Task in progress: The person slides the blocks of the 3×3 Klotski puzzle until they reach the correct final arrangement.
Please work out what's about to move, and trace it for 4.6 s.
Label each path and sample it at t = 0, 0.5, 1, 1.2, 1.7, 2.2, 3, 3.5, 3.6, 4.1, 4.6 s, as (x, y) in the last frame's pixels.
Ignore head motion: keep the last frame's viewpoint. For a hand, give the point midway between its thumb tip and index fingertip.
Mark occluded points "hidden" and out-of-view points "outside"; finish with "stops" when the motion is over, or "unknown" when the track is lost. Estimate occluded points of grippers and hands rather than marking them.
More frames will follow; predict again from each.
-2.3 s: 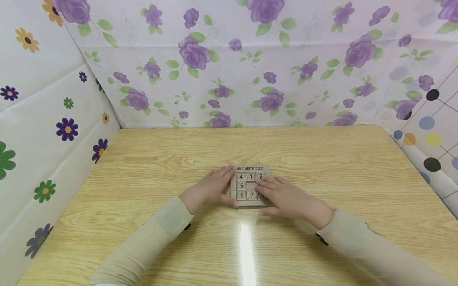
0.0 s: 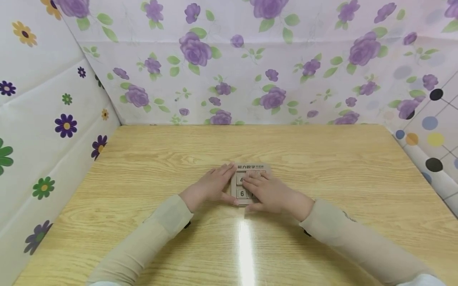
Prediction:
wooden number 1 tile: (252, 175) (252, 175) (248, 175) (247, 175) (241, 175) stops
wooden number 2 tile: (262, 175) (262, 175) (262, 175) (262, 175) (262, 175) (261, 176) (259, 176) (252, 176) stops

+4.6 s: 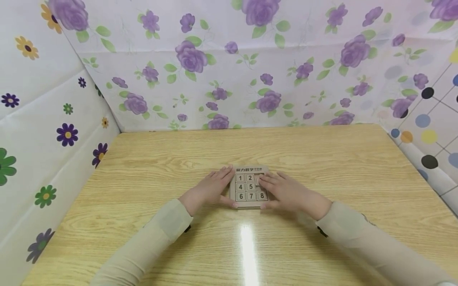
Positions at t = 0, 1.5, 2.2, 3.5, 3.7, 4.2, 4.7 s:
wooden number 5 tile: (250, 187) hidden (251, 187) (260, 186) stops
wooden number 7 tile: (251, 196) (251, 196) (251, 196) (251, 196) (252, 196) (251, 187) (251, 186)

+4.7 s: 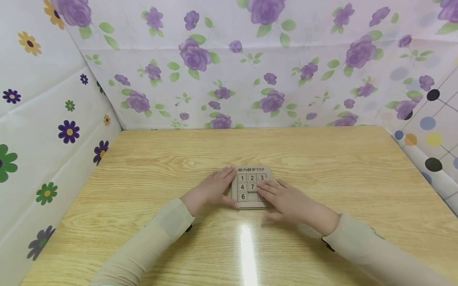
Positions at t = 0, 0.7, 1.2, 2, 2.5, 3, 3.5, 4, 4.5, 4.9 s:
wooden number 5 tile: (263, 186) (263, 186) (263, 187) (264, 196) (264, 197) (264, 197) (264, 197) hidden hidden hidden
wooden number 7 tile: (253, 187) (253, 187) (253, 187) (253, 187) (253, 187) (258, 187) (263, 187) hidden hidden hidden

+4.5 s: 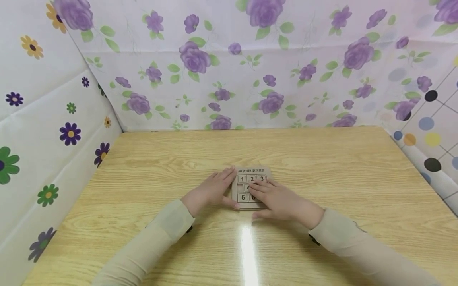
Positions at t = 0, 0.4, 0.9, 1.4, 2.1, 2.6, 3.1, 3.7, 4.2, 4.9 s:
wooden number 5 tile: hidden hidden hidden hidden hidden hidden hidden (263, 196) (256, 197) (253, 197)
wooden number 6 tile: (243, 197) (243, 197) (244, 198) (242, 191) stops
wooden number 8 tile: (253, 198) (253, 198) hidden hidden hidden (251, 197) (243, 198) stops

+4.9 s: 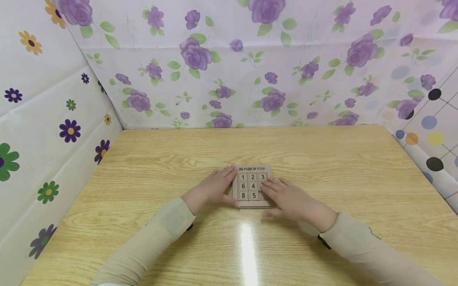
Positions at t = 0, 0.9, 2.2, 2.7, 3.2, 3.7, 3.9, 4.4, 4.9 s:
wooden number 4 tile: (253, 186) (253, 186) (263, 186) stops
wooden number 5 tile: (254, 195) (254, 195) (254, 195) (254, 195) (253, 188) stops
wooden number 7 tile: (263, 186) (264, 195) (264, 195) (264, 195) (264, 195) (264, 195) (264, 195) (260, 195) (254, 194)
right hand: (257, 198) (260, 207) (262, 198) (254, 209) (251, 203) (255, 201) (260, 203) (259, 209) (253, 208)

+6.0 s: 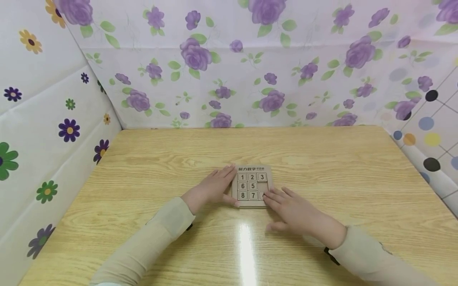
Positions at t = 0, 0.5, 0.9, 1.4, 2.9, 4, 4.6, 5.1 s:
wooden number 3 tile: (262, 177) (262, 177) (262, 177) (263, 186) (263, 187) hidden hidden hidden
right hand: (262, 209) (260, 200) (259, 190) (260, 199) (258, 189) (243, 188) (241, 188) unknown

